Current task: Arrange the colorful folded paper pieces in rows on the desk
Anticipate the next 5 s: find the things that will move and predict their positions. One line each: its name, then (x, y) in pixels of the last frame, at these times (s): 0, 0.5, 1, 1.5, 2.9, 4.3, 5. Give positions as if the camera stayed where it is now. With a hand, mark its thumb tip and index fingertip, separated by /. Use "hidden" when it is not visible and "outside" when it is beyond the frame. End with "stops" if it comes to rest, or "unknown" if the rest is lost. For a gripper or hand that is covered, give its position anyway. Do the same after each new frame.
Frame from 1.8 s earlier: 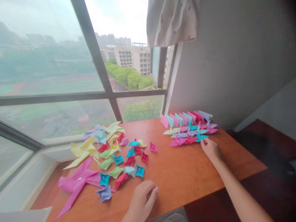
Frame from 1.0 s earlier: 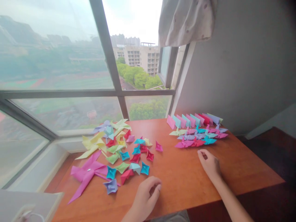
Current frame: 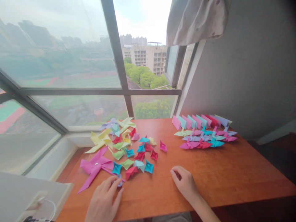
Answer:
lavender paper boat: (120, 182) (128, 184) (166, 188) (167, 188) (158, 161) stops
light blue paper crane: (115, 128) (115, 128) (115, 128) (115, 128) (115, 128) (115, 128) (155, 165)
left hand: (121, 188)/(122, 180) (127, 200)/(133, 193) (160, 202)/(171, 200) (159, 193)/(171, 191) (134, 173)/(136, 167) (114, 129)/(114, 128) (150, 159)/(156, 161)
right hand: (173, 172)/(172, 175) (173, 171)/(172, 175) (169, 182)/(166, 178) (173, 186)/(172, 189) (168, 168)/(164, 165) (164, 164)/(161, 162) (168, 153)/(161, 160)

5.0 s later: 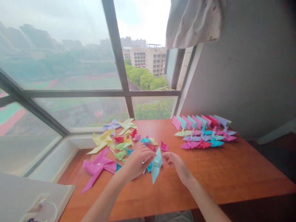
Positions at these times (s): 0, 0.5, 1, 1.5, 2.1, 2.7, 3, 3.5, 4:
light blue paper crane: (157, 164) (167, 175) (174, 184) (170, 175) (178, 177) (234, 150) (230, 144) (228, 142) (228, 142)
left hand: (152, 158)/(157, 160) (163, 179)/(163, 180) (169, 188)/(168, 192) (167, 179)/(165, 184) (175, 187)/(170, 194) (170, 185)/(170, 191) stops
right hand: (169, 153)/(162, 159) (170, 168)/(169, 171) (180, 174)/(177, 174) (189, 176)/(187, 179) (182, 180)/(180, 184) (236, 155)/(237, 156) (231, 148)/(232, 148) (228, 145)/(229, 145) unknown

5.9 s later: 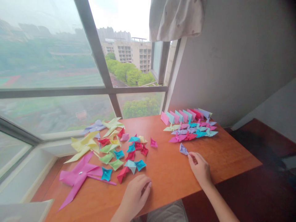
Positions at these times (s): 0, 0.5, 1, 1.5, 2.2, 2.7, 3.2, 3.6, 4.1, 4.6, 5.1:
teal paper boat: (140, 165) (140, 165) (140, 165) (140, 165) (140, 165) (140, 165) (143, 163) (188, 147) (191, 148) stops
right hand: (190, 156)/(188, 156) (189, 156)/(187, 154) (189, 155)/(187, 154) (190, 155)/(188, 155) (190, 156)/(187, 155) (167, 164)/(164, 163) (151, 165)/(148, 168) (194, 155)/(192, 154) (197, 153)/(195, 152) stops

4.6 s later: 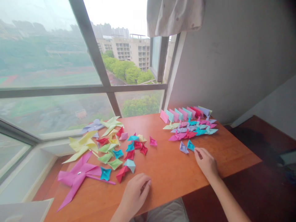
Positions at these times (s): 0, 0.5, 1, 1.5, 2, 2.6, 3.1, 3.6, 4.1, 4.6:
red paper boat: (122, 173) (122, 173) (122, 173) (122, 173) (125, 176) (128, 179) (150, 189) (202, 145) (198, 145) (198, 145)
left hand: (149, 182)/(150, 186) (149, 182)/(151, 186) (148, 182)/(150, 186) (148, 182)/(150, 186) (129, 177)/(130, 171) (126, 178)/(127, 177) (148, 181)/(151, 183) stops
right hand: (196, 151)/(195, 150) (196, 151)/(195, 149) (196, 151)/(195, 149) (196, 152)/(194, 149) (168, 170)/(163, 170) (164, 175)/(160, 174) (158, 190)/(154, 190) (206, 150)/(206, 149) (202, 148)/(202, 147) (202, 148)/(202, 147)

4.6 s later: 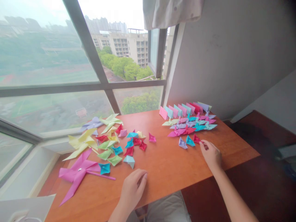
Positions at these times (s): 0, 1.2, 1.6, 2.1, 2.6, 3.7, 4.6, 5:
light blue paper boat: (129, 161) (132, 162) (143, 170) (148, 181) (153, 175) (203, 138) stops
left hand: (146, 175)/(148, 177) (127, 168)/(131, 161) (137, 171)/(141, 169) (143, 178)/(148, 175) (145, 171)/(148, 171) (142, 171)/(145, 171) stops
right hand: (201, 143)/(201, 142) (185, 156)/(182, 153) (163, 171)/(158, 168) (153, 183)/(148, 181) (161, 178)/(157, 179) (208, 141)/(208, 141) (209, 141)/(209, 141) (211, 142)/(211, 140)

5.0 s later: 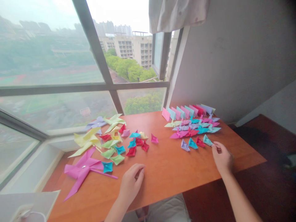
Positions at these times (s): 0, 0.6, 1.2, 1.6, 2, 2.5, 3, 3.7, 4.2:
red paper boat: (132, 152) (131, 152) (152, 172) (162, 161) (213, 138) (215, 140) stops
left hand: (143, 170)/(146, 170) (127, 157)/(129, 157) (143, 173)/(147, 174) (142, 172)/(146, 170) stops
right hand: (214, 145)/(214, 143) (185, 158)/(183, 156) (160, 170)/(156, 167) (172, 164)/(169, 164) (219, 144)/(219, 143) (222, 144)/(221, 143) (221, 144)/(220, 143) (221, 144)/(220, 143) (223, 144)/(223, 143)

